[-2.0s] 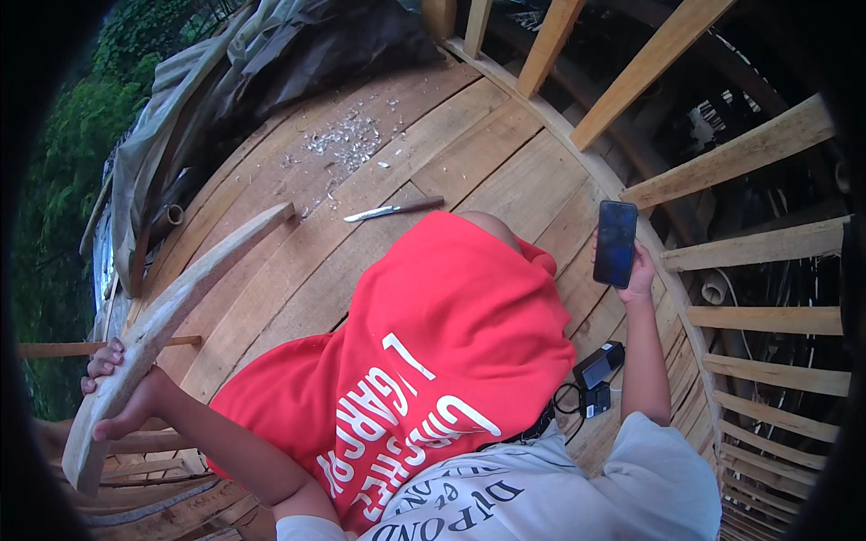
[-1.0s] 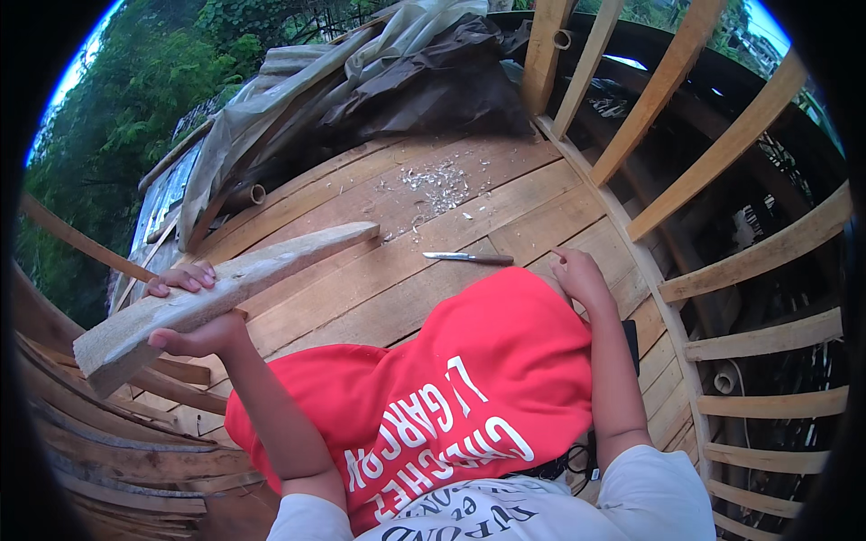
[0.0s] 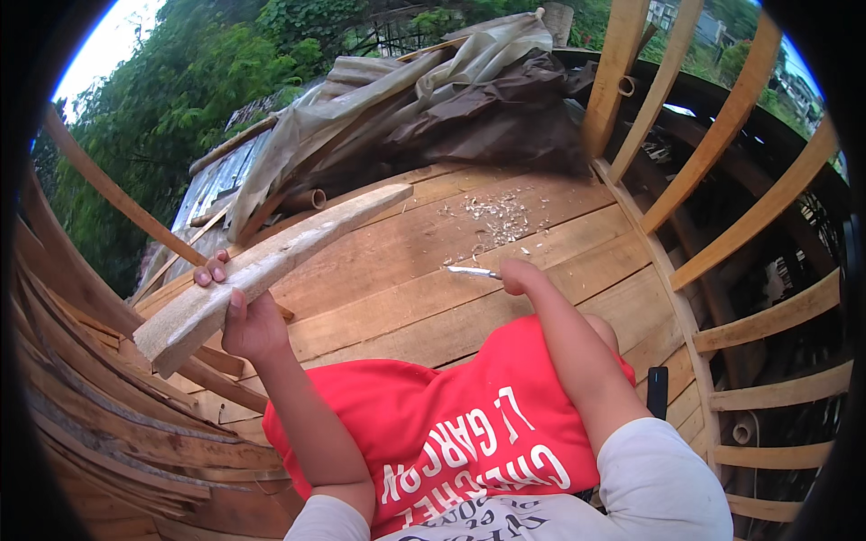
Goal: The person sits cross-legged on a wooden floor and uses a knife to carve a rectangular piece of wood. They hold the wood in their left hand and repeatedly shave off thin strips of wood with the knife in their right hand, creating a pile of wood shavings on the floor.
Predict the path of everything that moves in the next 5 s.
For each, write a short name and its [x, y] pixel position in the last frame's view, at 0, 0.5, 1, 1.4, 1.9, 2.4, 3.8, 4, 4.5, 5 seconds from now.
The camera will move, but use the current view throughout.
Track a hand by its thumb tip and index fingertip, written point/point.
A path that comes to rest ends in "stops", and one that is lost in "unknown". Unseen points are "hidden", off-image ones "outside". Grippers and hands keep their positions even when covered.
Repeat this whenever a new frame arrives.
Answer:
long pale piece of wood: [281, 253] [317, 242] [326, 236] [331, 256] [366, 266] [410, 247] [423, 217] [431, 212] [424, 227] [426, 222]
knife with a brown handle: [492, 275] [491, 253] [497, 264] [492, 268] [511, 241] [481, 221] [497, 204] [500, 196] [456, 211] [418, 250]
left hand: [240, 296]/[205, 277] [299, 264]/[274, 240] [302, 302]/[270, 220] [258, 272]/[291, 252] [318, 284]/[352, 261] [366, 288]/[397, 262] [343, 308]/[386, 264] [346, 302]/[392, 263] [333, 273]/[361, 260] [351, 264]/[375, 261]
right hand: [507, 288]/[507, 279] [499, 266]/[506, 257] [501, 274]/[509, 269] [499, 278]/[505, 277] [511, 255]/[514, 263] [481, 238]/[487, 244] [495, 222]/[499, 227] [495, 214]/[500, 219] [463, 234]/[471, 230] [426, 265]/[438, 272]

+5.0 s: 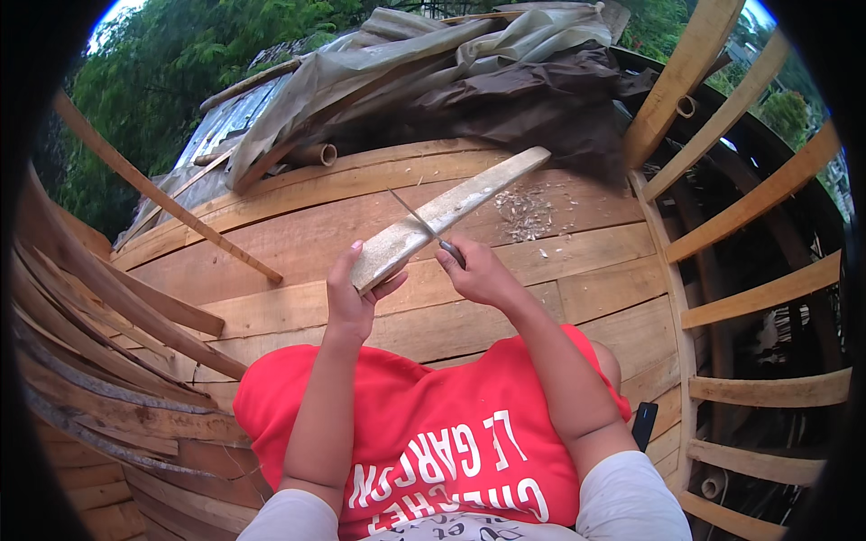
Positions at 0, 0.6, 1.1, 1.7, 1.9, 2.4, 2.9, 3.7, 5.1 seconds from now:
long pale piece of wood: [449, 207] [449, 217] [458, 213] [472, 225] [480, 228] [474, 221] [469, 219] [473, 210] [459, 214]
knife with a brown handle: [433, 234] [424, 268] [464, 228] [459, 248] [464, 252] [441, 257] [472, 227] [445, 244] [454, 237]
left hand: [354, 241]/[382, 240] [368, 251]/[397, 269] [380, 256]/[402, 267] [404, 266]/[431, 286] [421, 274]/[438, 294] [400, 267]/[422, 284] [395, 266]/[419, 275] [394, 263]/[411, 275] [394, 254]/[412, 276]
right hand: [439, 254]/[451, 263] [445, 253]/[452, 281] [484, 224]/[488, 246] [475, 247]/[491, 270] [477, 248]/[489, 274] [484, 235]/[491, 256] [485, 233]/[487, 251] [478, 234]/[480, 252] [471, 237]/[477, 259]

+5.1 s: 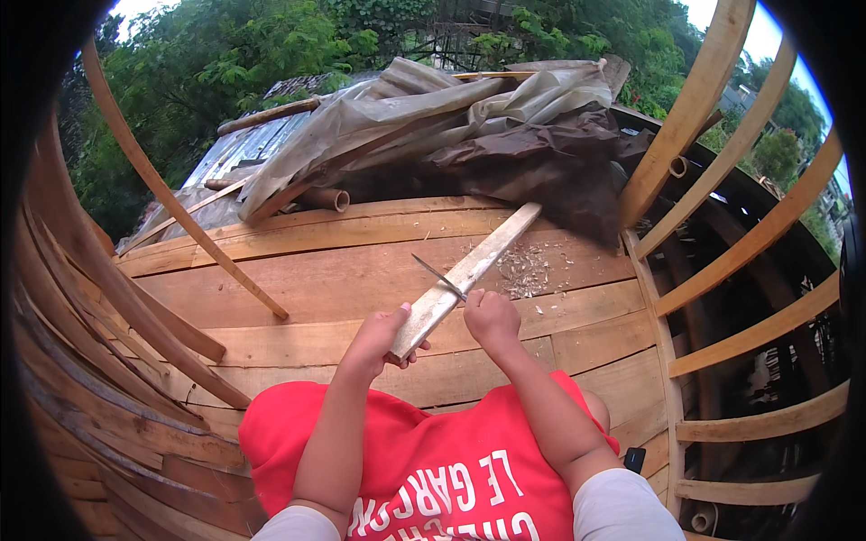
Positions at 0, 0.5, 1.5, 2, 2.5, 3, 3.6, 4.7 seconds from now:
knife with a brown handle: [459, 292] [462, 290] [428, 319] [445, 296] [492, 265] [452, 292] [485, 269] [490, 267]
right hand: [475, 293]/[478, 313] [477, 292]/[481, 312] [463, 299]/[470, 321] [473, 288]/[479, 310] [501, 276]/[501, 298] [475, 288]/[476, 310] [497, 270]/[498, 289] [501, 276]/[499, 292]

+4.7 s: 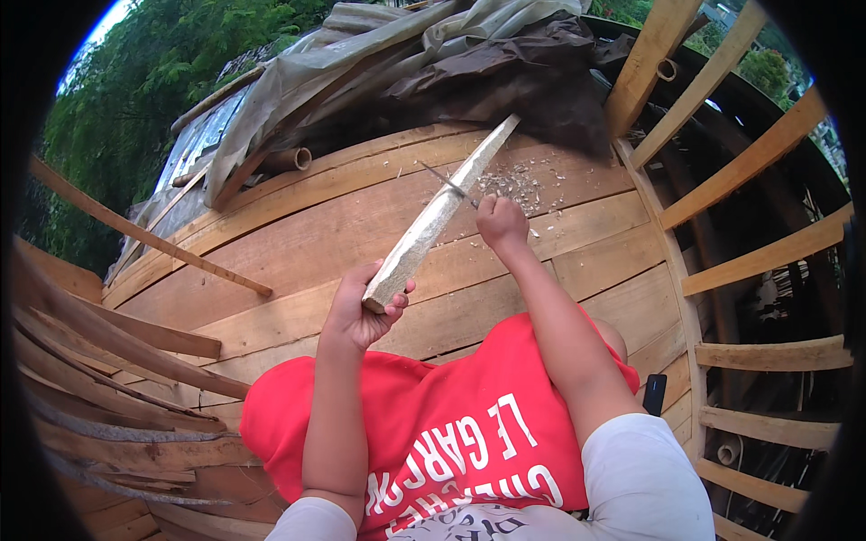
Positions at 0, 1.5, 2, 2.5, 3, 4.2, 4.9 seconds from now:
knife with a brown handle: [465, 196] [433, 218] [438, 219] [411, 243] [408, 242] [453, 205] [439, 204]
left hand: [378, 260]/[401, 265] [372, 266]/[407, 261] [371, 266]/[408, 261] [367, 270]/[408, 264] [369, 266]/[410, 260] [389, 272]/[428, 265] [383, 269]/[422, 262]
right hand: [480, 204]/[481, 222] [456, 206]/[461, 225] [453, 208]/[458, 229] [450, 211]/[454, 232] [453, 206]/[454, 228] [469, 200]/[473, 217] [468, 196]/[470, 211]

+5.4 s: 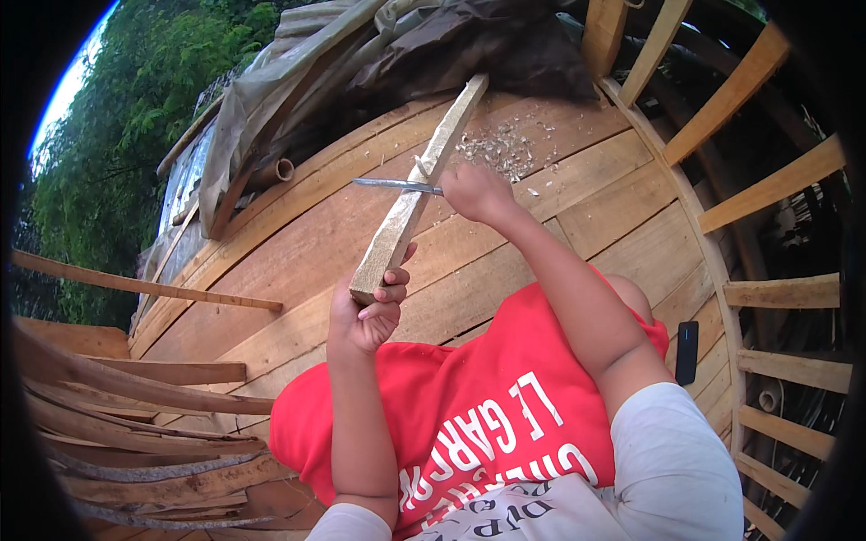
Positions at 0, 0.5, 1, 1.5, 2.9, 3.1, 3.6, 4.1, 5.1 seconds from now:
long pale piece of wood: [422, 180] [423, 179] [427, 178] [426, 175] [408, 176] [393, 162] [400, 179] [403, 179] [395, 185]
knife with a brown handle: [426, 188] [446, 132] [455, 126] [497, 87] [547, 79] [470, 135] [422, 189] [364, 248] [392, 225]
left hand: [375, 261]/[415, 247] [376, 261]/[414, 246] [378, 263]/[416, 248] [381, 259]/[416, 247] [325, 245]/[366, 223] [292, 247]/[333, 220] [296, 253]/[314, 240] [314, 261]/[342, 251] [335, 253]/[352, 251]
right hand: [455, 168]/[461, 183] [442, 144]/[466, 169] [439, 155]/[450, 162] [468, 121]/[456, 113] [531, 114]/[559, 149] [472, 156]/[493, 171] [428, 209]/[438, 223] [381, 260]/[404, 268] [395, 229]/[422, 227]

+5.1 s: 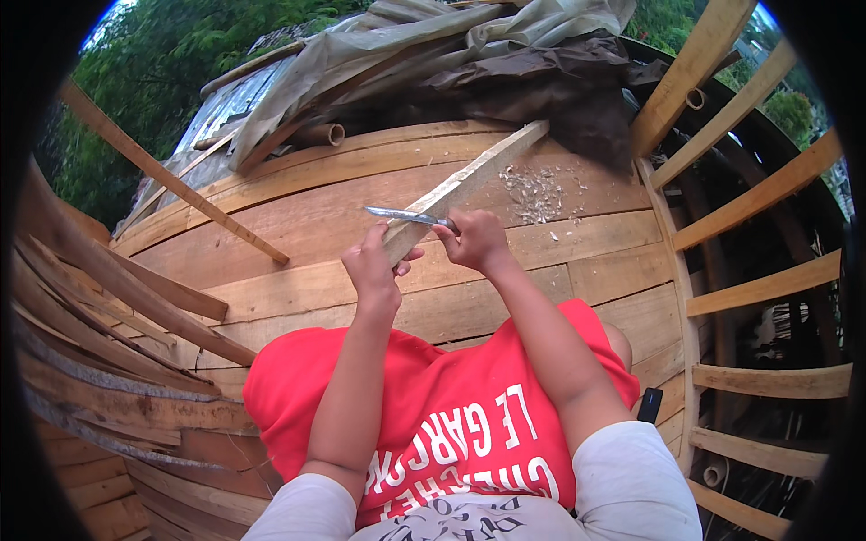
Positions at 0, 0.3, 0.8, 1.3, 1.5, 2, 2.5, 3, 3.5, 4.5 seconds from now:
long pale piece of wood: [457, 185] [468, 185] [479, 205] [488, 212] [492, 211] [491, 207] [488, 206] [493, 223] [505, 225] [503, 224]
knife with a brown handle: [433, 220] [472, 187] [485, 210] [479, 242] [473, 241] [453, 237] [465, 227] [488, 230] [502, 228] [523, 307]
left hand: [382, 224]/[395, 228] [400, 225]/[417, 228] [422, 237]/[461, 251] [439, 254]/[466, 270] [444, 255]/[470, 270] [442, 258]/[467, 271] [439, 258]/[463, 272] [443, 280]/[463, 296] [461, 273]/[479, 287] [454, 268]/[474, 283]
right hand: [436, 224]/[458, 232] [484, 195]/[495, 224] [507, 206]/[510, 242] [499, 230]/[503, 257] [506, 219]/[508, 243] [495, 223]/[497, 243] [499, 218]/[500, 237] [502, 220]/[505, 242] [505, 242]/[529, 259] [609, 302]/[618, 311]

